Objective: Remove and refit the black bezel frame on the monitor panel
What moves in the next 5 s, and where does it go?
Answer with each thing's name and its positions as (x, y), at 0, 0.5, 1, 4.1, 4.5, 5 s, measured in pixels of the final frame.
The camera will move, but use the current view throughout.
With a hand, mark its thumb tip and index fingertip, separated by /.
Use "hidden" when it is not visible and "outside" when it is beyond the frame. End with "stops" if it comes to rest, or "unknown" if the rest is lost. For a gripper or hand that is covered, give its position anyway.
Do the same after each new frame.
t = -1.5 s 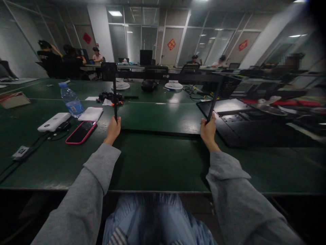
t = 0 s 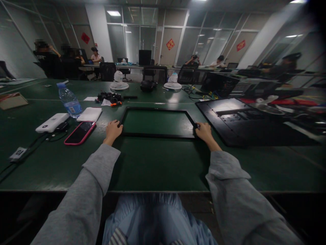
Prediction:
black monitor bezel frame: (158, 122) (158, 122) (159, 122) (166, 91) (164, 105) (162, 112)
black monitor back panel: (244, 121) (244, 121) (244, 121) (180, 115) (161, 118) (161, 118)
left hand: (121, 125)/(120, 122) (121, 124)/(121, 121) (122, 123)/(122, 118) (130, 119)/(127, 118) (133, 123)/(130, 121) (134, 129)/(131, 126)

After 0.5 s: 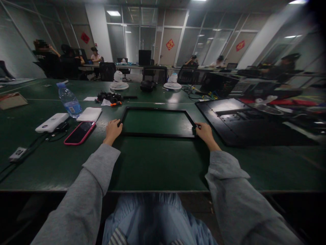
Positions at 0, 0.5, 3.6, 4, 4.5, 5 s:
black monitor bezel frame: (158, 122) (158, 122) (165, 92) (164, 105) (162, 112) (160, 116)
black monitor back panel: (244, 121) (244, 121) (179, 115) (161, 118) stops
left hand: (121, 124)/(121, 121) (122, 123)/(121, 118) (130, 119)/(127, 118) (133, 123)/(130, 121) (134, 129)/(131, 126) (134, 133)/(131, 130)

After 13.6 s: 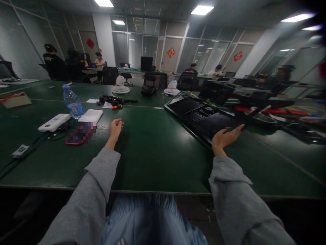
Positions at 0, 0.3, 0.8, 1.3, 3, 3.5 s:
black monitor bezel frame: (216, 112) (189, 101) (160, 112) (154, 125) (160, 111) (155, 124)
left hand: (122, 121)/(122, 119) (121, 119)/(120, 118) (119, 118)/(117, 116) (118, 127)/(116, 127) (118, 119)/(116, 113) (119, 126)/(119, 124)
right hand: (224, 132)/(243, 124) (209, 123)/(220, 112) (201, 124)/(207, 116) (190, 132)/(190, 125) unknown

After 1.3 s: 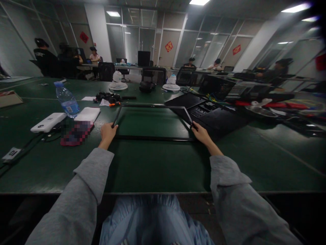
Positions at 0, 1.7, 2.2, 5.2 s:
black monitor bezel frame: (154, 122) (160, 108) (155, 122) (164, 117)
left hand: (117, 125)/(115, 125) (116, 117)/(114, 111) (118, 125)/(117, 122) (138, 131)/(135, 128)

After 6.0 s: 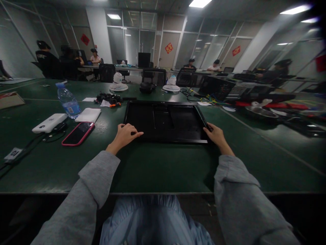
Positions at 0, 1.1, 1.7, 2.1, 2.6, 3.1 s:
black monitor bezel frame: (165, 121) (158, 120) stops
black monitor back panel: (165, 122) (158, 120) stops
left hand: (142, 133)/(138, 136) (119, 123)/(118, 121) (120, 122)/(118, 121) (120, 119)/(115, 116) (130, 125)/(130, 118) (132, 125)/(132, 121)
right hand: (204, 129)/(205, 123) (198, 126)/(197, 121) (197, 126)/(198, 122) (201, 122)/(204, 117) (181, 125)/(188, 114) (181, 125)/(189, 113)

